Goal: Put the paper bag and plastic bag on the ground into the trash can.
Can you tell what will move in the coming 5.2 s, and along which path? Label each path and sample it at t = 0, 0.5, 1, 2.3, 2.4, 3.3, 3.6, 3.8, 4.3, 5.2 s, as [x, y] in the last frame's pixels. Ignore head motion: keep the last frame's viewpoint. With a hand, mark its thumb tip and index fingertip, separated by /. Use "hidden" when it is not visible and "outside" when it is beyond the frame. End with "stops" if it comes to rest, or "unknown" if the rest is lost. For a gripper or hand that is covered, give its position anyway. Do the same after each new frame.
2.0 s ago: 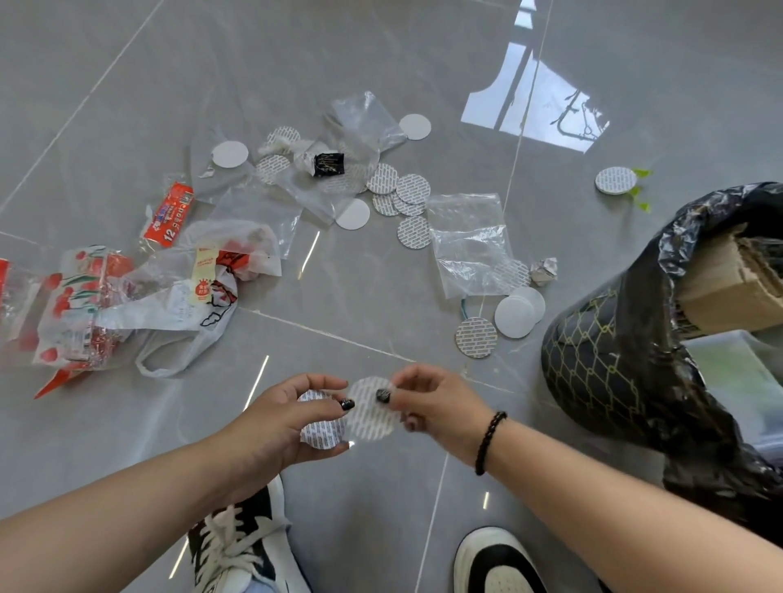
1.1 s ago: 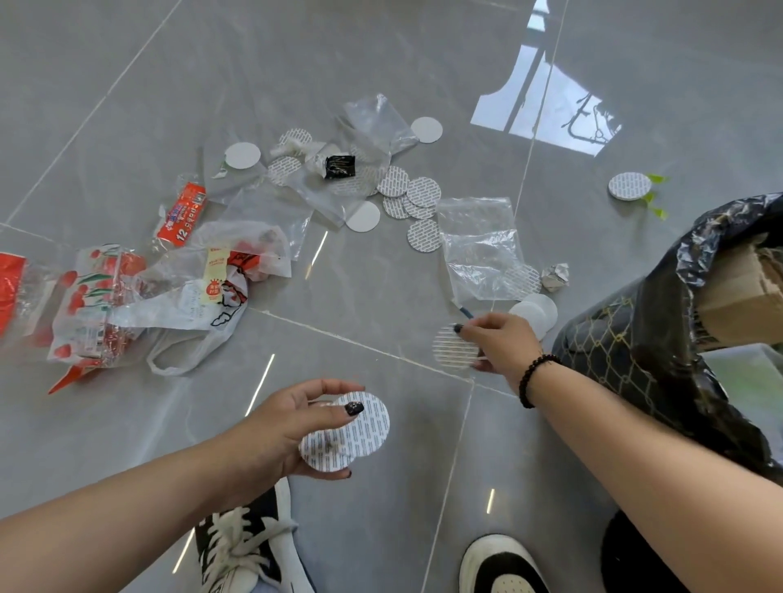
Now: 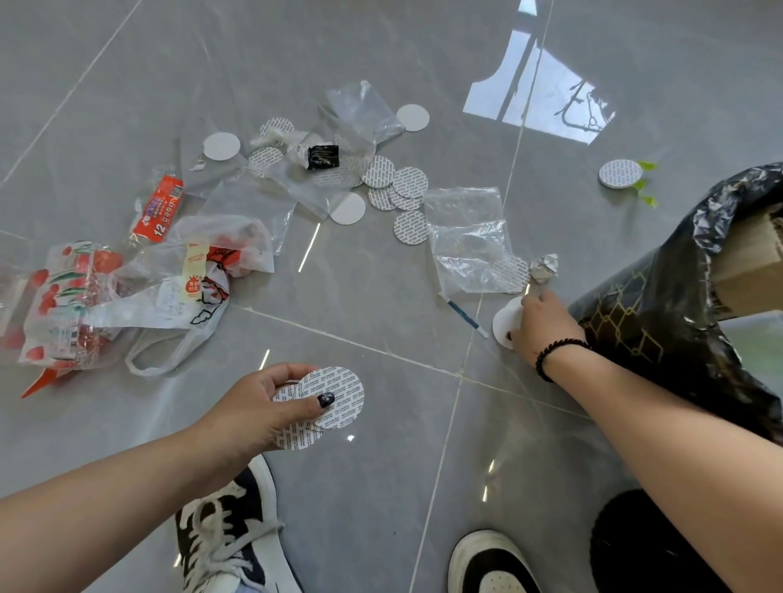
stack of printed round seals: [297, 422] [295, 422] [302, 424] [305, 424] [307, 438] [241, 502] [233, 506] [237, 503] [259, 487] [253, 491]
printed round seal: [333, 396] [332, 399] [339, 398] [336, 402] [338, 415] [268, 475] [260, 476] [264, 474] [288, 458] [283, 460]
bunch of plain white round seals: [508, 323] [500, 356] [479, 375] [471, 365] [469, 367] [452, 381] [440, 403] [434, 404] [407, 403] [426, 388]
left hand: [335, 411]/[329, 378] [330, 410]/[328, 381] [334, 404]/[335, 381] [333, 404]/[334, 386] [334, 416]/[334, 398] [267, 482]/[270, 458] [258, 482]/[262, 457] [264, 477]/[267, 454] [287, 461]/[288, 440] [280, 468]/[281, 446]
right hand: [518, 330]/[527, 304] [497, 357]/[515, 343] [481, 391]/[489, 364] [487, 374]/[486, 366] [487, 375]/[488, 362] [467, 379]/[453, 354] [457, 411]/[447, 367] [446, 416]/[442, 364] [409, 422]/[415, 353] [422, 401]/[438, 364]

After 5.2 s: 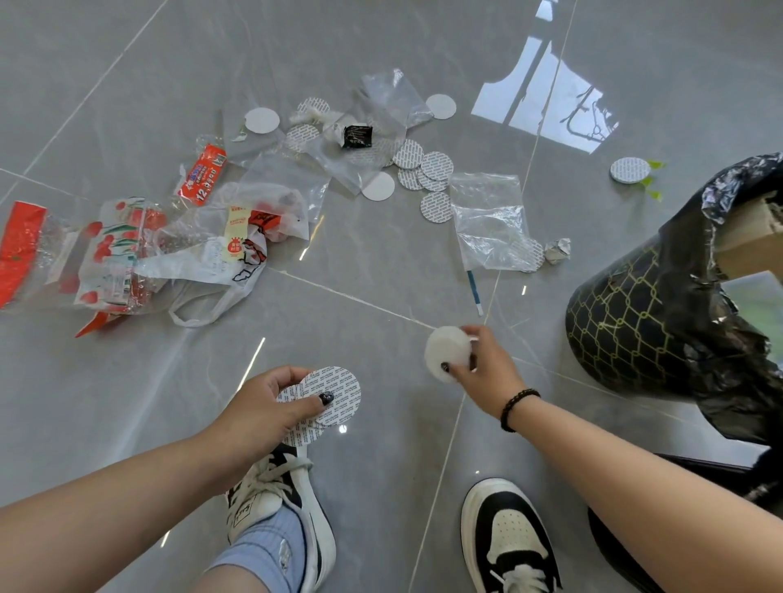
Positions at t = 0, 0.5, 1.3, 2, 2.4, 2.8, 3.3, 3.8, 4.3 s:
stack of printed round seals: [302, 421] [323, 411] [384, 377] [750, 301] outside hidden hidden hidden hidden
printed round seal: [330, 395] [348, 383] [411, 336] [776, 251] outside outside outside hidden hidden
bunch of plain white round seals: [448, 352] [454, 368] [647, 323] outside outside outside hidden hidden hidden
thin blue and white strip: [475, 291] [475, 291] [475, 291] [475, 291] [475, 291] [475, 291] [475, 291] [475, 291] [444, 312]
left hand: [326, 403]/[326, 385] [343, 391]/[343, 373] [402, 344]/[413, 346] [775, 246]/outside outside outside [554, 248]/[577, 242] [373, 301]/[383, 295] [386, 307]/[394, 297]
right hand: [446, 362]/[460, 330] [464, 377]/[474, 358] [641, 334]/[648, 315] outside outside outside [603, 265]/[591, 276] [485, 308]/[490, 310] [459, 317]/[460, 318]

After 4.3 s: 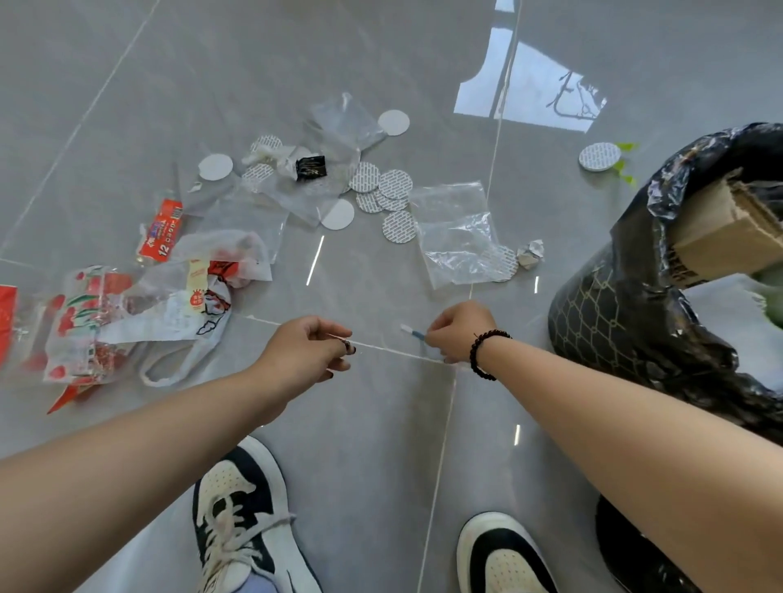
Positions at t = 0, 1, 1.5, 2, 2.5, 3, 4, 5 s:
thin blue and white strip: [417, 334] [354, 280] [323, 347] [325, 363] [327, 378] [323, 378] hidden hidden
clear plastic bag: [456, 234] [455, 224] [436, 233] [335, 352] [329, 366] [326, 366] [355, 344] [639, 290]
printed round seal: [500, 263] [500, 263] [500, 263] [500, 263] [500, 263] [463, 267] [459, 275] outside
left hand: [341, 345]/[349, 333] [351, 302]/[351, 318] [328, 297]/[332, 324] [319, 335]/[323, 343] [324, 358]/[331, 358] [325, 356]/[329, 354] [351, 333]/[358, 333] [704, 280]/[683, 250]
right hand: [431, 339]/[432, 340] [439, 290]/[443, 264] [429, 313]/[432, 283] [360, 341]/[364, 331] [487, 278]/[507, 271] [454, 284]/[482, 255] [457, 277]/[465, 290] outside

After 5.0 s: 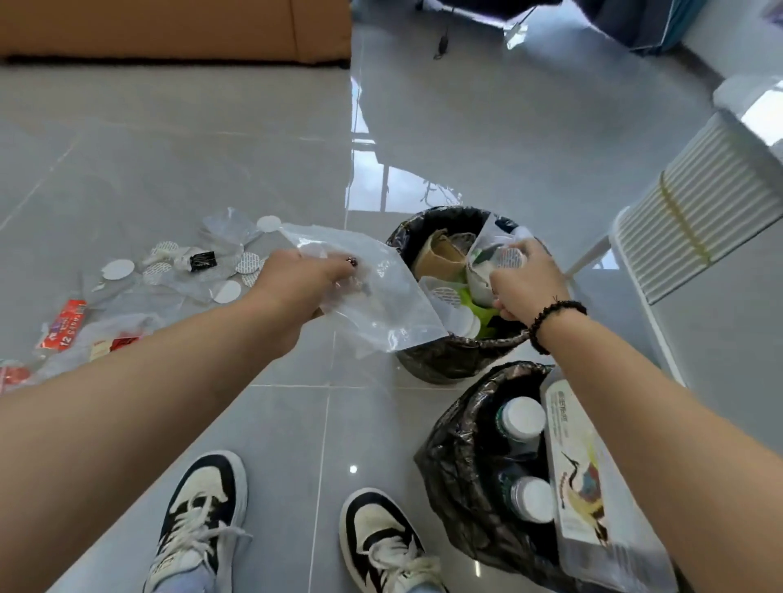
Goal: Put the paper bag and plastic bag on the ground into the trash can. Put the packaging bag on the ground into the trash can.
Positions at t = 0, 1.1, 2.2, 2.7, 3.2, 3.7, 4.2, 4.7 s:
clear plastic bag: [371, 289] [395, 279] [458, 301] [487, 307] [496, 312] [469, 296] [493, 320] [470, 350]
left hand: [352, 269]/[355, 261] [370, 266]/[376, 256] [452, 263]/[427, 204] [451, 274]/[464, 280] [486, 291]/[471, 242] [459, 275]/[452, 282] [430, 300]/[405, 310] [414, 338]/[410, 329]
right hand: [495, 274]/[495, 250] [468, 254]/[499, 260] [462, 299]/[463, 290] [493, 295]/[502, 298] [511, 300]/[500, 274] [455, 322]/[478, 270] [505, 299]/[498, 304] [478, 344]/[474, 343]

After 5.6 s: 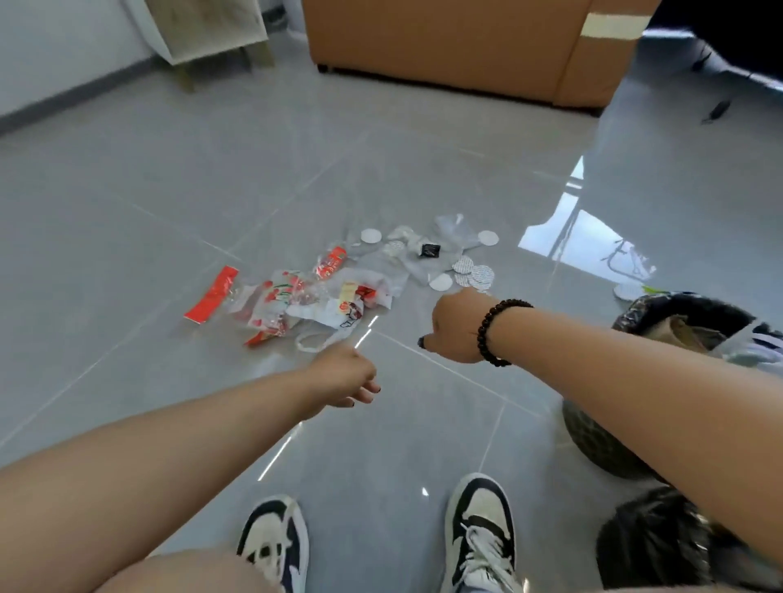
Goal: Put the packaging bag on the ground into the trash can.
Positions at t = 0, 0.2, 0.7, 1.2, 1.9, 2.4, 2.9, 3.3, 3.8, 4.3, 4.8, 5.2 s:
clear tulip-print packaging bag with red header: [267, 302] [267, 302] [267, 302] [270, 318] [406, 447] [412, 424] [414, 381] [393, 388] [373, 396] [408, 412] [394, 391] [375, 423]
long red snack wrapper: [257, 339] [257, 339] [257, 339] [270, 283] [298, 345] stops
left hand: [370, 371]/[373, 376] [341, 386]/[348, 388] [260, 354]/[262, 347] [255, 365]/[235, 332] [374, 404]/[385, 411] [353, 396]/[364, 380] [336, 369]/[347, 370] [341, 401]/[351, 377] [324, 400]/[334, 388] [374, 394]/[377, 372] [366, 388]/[368, 358] [344, 371]/[362, 384]
right hand: [420, 335]/[459, 341] [375, 328]/[402, 328] [305, 353]/[299, 343] [300, 349]/[295, 326] [380, 418]/[371, 357] [398, 399]/[423, 400] [414, 356]/[406, 352] [399, 395]/[391, 377] [390, 326]/[383, 364] [396, 366]/[387, 338] [399, 374]/[386, 366] [402, 380]/[369, 370]

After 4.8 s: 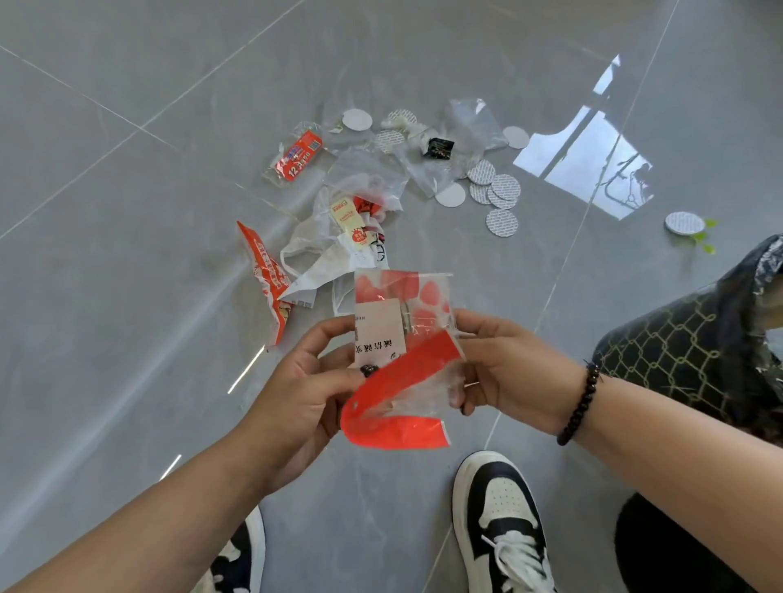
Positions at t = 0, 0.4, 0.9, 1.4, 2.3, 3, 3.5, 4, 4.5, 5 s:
clear tulip-print packaging bag with red header: [404, 357] [374, 396] [291, 374] [245, 372] [337, 430] [328, 457] [305, 447] [333, 432] [364, 443] [402, 457]
white printed plastic shopping bag: [350, 226] [350, 226] [350, 226] [359, 224] [411, 383] [455, 372] [408, 387] [579, 263] [381, 405] [393, 367]
white printed label sheet: [325, 268] [325, 268] [325, 268] [304, 236] [551, 353] [342, 363] [297, 358] [344, 413] hidden hidden
left hand: [378, 379]/[381, 325] [340, 345]/[368, 365] [288, 361]/[290, 359] [240, 360]/[246, 359] [346, 394]/[369, 392] [376, 445]/[365, 427] [348, 398]/[349, 412] [317, 399]/[343, 402] [383, 417]/[384, 401] [392, 407]/[404, 394]
right hand: [431, 354]/[412, 342] [431, 360]/[383, 345] [368, 282]/[354, 271] [340, 272]/[329, 236] [557, 403]/[555, 365] [379, 471]/[363, 464] [432, 377]/[426, 372] [560, 277]/[589, 267] [369, 462]/[379, 438] [410, 434]/[397, 390]

